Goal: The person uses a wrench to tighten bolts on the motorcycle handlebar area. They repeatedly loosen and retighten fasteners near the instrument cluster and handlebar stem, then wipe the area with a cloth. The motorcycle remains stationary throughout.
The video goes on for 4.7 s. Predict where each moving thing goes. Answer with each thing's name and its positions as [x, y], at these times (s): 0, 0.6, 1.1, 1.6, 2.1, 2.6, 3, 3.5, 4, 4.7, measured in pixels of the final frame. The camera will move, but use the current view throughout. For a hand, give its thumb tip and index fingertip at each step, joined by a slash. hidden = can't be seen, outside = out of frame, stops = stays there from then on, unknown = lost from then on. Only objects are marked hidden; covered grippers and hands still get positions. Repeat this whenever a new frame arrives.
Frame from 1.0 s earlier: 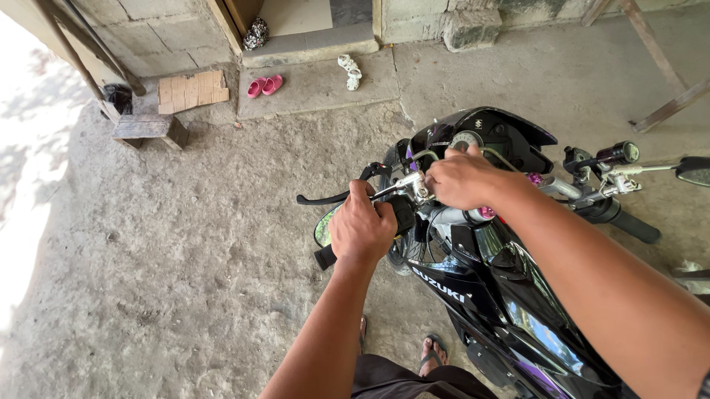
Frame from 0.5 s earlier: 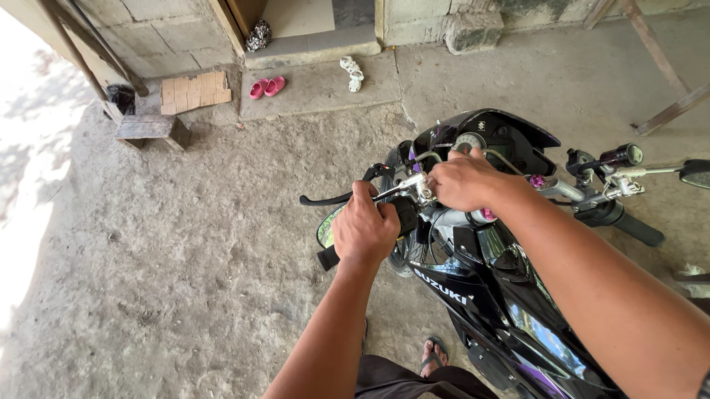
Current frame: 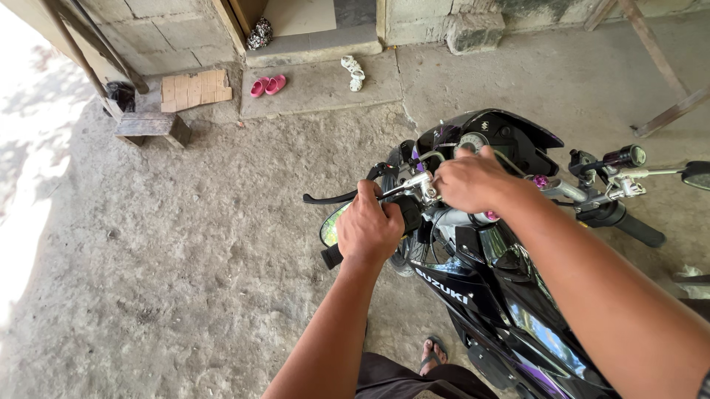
small crumpled grey cloth: hidden hidden hidden hidden hidden hidden [444, 184] [449, 187] [510, 222] [506, 230]
left hand: [384, 206]/[373, 195] [385, 205]/[374, 193] [386, 206]/[375, 195] [388, 205]/[376, 194] [385, 207]/[375, 195] [385, 207]/[372, 195] [378, 209]/[365, 196] [380, 212]/[369, 196] [398, 210]/[394, 200] [504, 216]/[501, 220]
right hand: [447, 188]/[449, 197] [448, 179]/[445, 185] [449, 183]/[448, 187] [438, 183]/[441, 186] [442, 183]/[442, 183] [450, 184]/[445, 184] [466, 192]/[448, 181] [463, 191]/[455, 190] [519, 234]/[515, 225] [516, 238]/[507, 228]

